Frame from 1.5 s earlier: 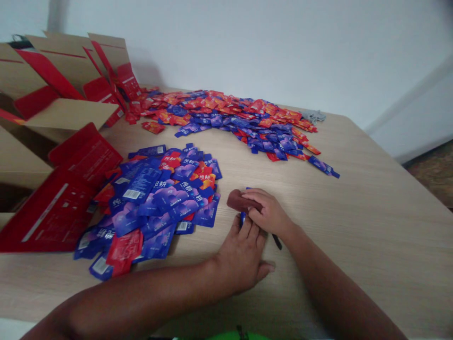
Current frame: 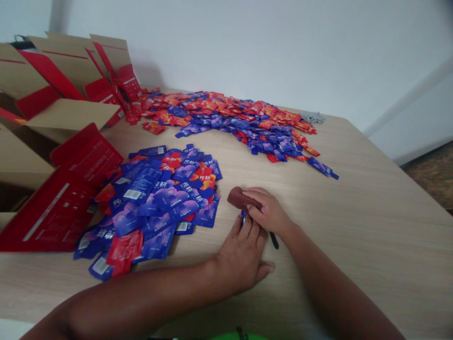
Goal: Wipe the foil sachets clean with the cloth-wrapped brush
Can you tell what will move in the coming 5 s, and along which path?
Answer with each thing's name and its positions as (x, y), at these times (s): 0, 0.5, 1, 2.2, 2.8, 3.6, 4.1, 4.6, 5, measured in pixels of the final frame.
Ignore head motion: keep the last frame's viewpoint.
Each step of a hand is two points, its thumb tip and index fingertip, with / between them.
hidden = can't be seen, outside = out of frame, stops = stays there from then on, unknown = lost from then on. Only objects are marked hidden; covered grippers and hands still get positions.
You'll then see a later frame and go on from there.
brown cloth-wrapped brush: (244, 200) (252, 187) (257, 184) (253, 187) (258, 187) (249, 191) (257, 184) (245, 199) (245, 199)
right hand: (250, 207)/(241, 195) (256, 192)/(250, 182) (258, 190)/(257, 178) (257, 195)/(251, 182) (261, 193)/(259, 181) (252, 197)/(248, 185) (259, 189)/(257, 179) (249, 208)/(242, 193) (249, 206)/(243, 191)

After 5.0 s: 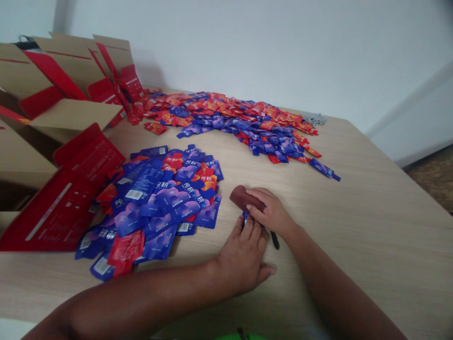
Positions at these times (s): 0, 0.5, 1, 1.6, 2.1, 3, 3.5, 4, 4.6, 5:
brown cloth-wrapped brush: (246, 200) (253, 190) (260, 185) (245, 204) (248, 198) (255, 187) (260, 184) (264, 183) (262, 184) (267, 185)
blue foil sachet: (246, 215) (246, 215) (246, 215) (246, 215) (246, 215) (246, 215) (246, 215) (254, 214) (266, 224) (265, 229)
left hand: (275, 270)/(265, 230) (277, 270)/(264, 229) (277, 270)/(263, 230) (276, 270)/(267, 228) (276, 270)/(264, 228) (277, 270)/(264, 229) (276, 270)/(263, 231) (270, 250)/(264, 232) (250, 231)/(262, 219) (256, 228)/(250, 221)
right hand: (250, 207)/(244, 192) (255, 196)/(252, 184) (261, 190)/(261, 180) (250, 210)/(243, 196) (251, 204)/(246, 192) (256, 193)/(255, 182) (261, 189)/(262, 179) (265, 186)/(266, 176) (262, 190)/(264, 178) (268, 191)/(268, 178)

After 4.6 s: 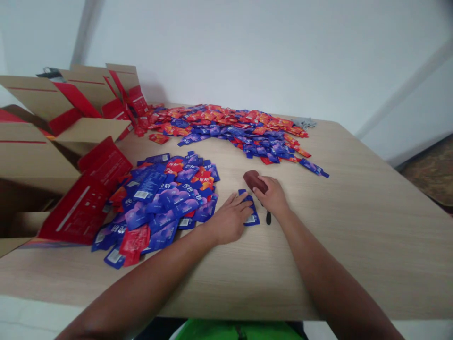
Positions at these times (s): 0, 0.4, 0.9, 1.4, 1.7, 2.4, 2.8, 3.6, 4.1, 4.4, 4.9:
brown cloth-wrapped brush: (256, 183) (258, 183) (245, 204) (239, 196) (241, 190) (239, 203) (240, 198) (245, 191) (238, 200) (244, 192) (246, 190)
blue foil sachet: (250, 210) (250, 216) (241, 211) (233, 206) (235, 200) (238, 206) stops
left hand: (244, 225)/(255, 214) (249, 221)/(244, 215) (248, 224)/(244, 217) (252, 228)/(246, 215) (252, 228)/(246, 222) (248, 224)/(245, 221) (250, 224)/(245, 222) (252, 225)/(245, 225) (250, 224)/(247, 222) (251, 225)/(244, 226) (251, 225)/(244, 227)
right hand: (255, 188)/(256, 177) (259, 188)/(259, 176) (248, 214)/(240, 202) (242, 201)/(235, 190) (243, 197)/(238, 186) (246, 209)/(236, 197) (244, 203)/(237, 193) (249, 198)/(243, 185) (243, 206)/(235, 193) (247, 198)/(242, 185) (250, 196)/(244, 183)

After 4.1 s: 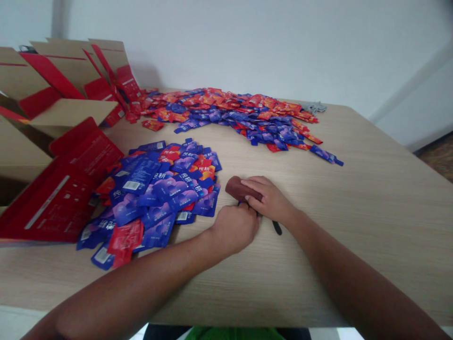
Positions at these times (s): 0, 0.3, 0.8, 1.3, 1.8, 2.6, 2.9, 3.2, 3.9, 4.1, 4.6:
brown cloth-wrapped brush: (243, 191) (249, 182) (251, 179) (242, 192) (248, 182) (242, 192) (243, 190) (246, 185) (241, 195) (242, 192) (244, 187)
right hand: (248, 198)/(239, 184) (252, 189)/(246, 174) (256, 186)/(250, 172) (249, 197)/(238, 185) (253, 189)/(244, 175) (248, 198)/(237, 186) (248, 197)/(238, 184) (252, 191)/(243, 178) (248, 200)/(237, 188) (248, 198)/(237, 186) (250, 193)/(240, 182)

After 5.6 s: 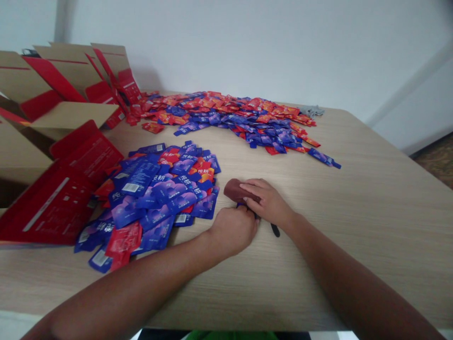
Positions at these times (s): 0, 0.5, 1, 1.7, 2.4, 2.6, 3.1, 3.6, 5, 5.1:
brown cloth-wrapped brush: (241, 194) (247, 183) (245, 187) (244, 187) (252, 183) (250, 183) (239, 199) (243, 185) stops
left hand: (257, 221)/(250, 218) (257, 221)/(248, 222) (257, 221)/(249, 221) (257, 220)/(249, 221) (254, 222)/(250, 216) (251, 223)/(251, 217) stops
right hand: (247, 199)/(237, 186) (252, 190)/(244, 177) (251, 193)/(245, 178) (248, 194)/(242, 180) (255, 190)/(249, 176) (255, 191)/(246, 178) (244, 202)/(234, 191) (247, 190)/(240, 178) stops

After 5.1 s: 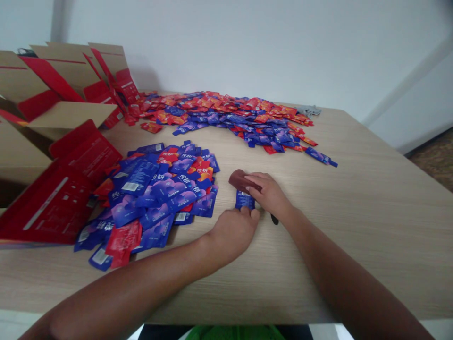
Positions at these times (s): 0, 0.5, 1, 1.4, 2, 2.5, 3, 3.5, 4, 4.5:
brown cloth-wrapped brush: (245, 183) (257, 173) (258, 173) (260, 173) (244, 194) (243, 187) (252, 174) (242, 191) (245, 185) (253, 176)
left hand: (247, 222)/(251, 220) (254, 218)/(244, 210) (248, 208)/(239, 188) (248, 209)/(245, 199) (258, 229)/(253, 212) (258, 226)/(253, 210) (258, 227)/(252, 216) stops
right hand: (248, 187)/(241, 178) (259, 177)/(256, 168) (260, 178)/(258, 167) (260, 177)/(259, 167) (250, 200)/(240, 189) (248, 193)/(240, 182) (257, 179)/(253, 169) (248, 197)/(239, 186) (249, 190)/(242, 178) (257, 182)/(253, 170)

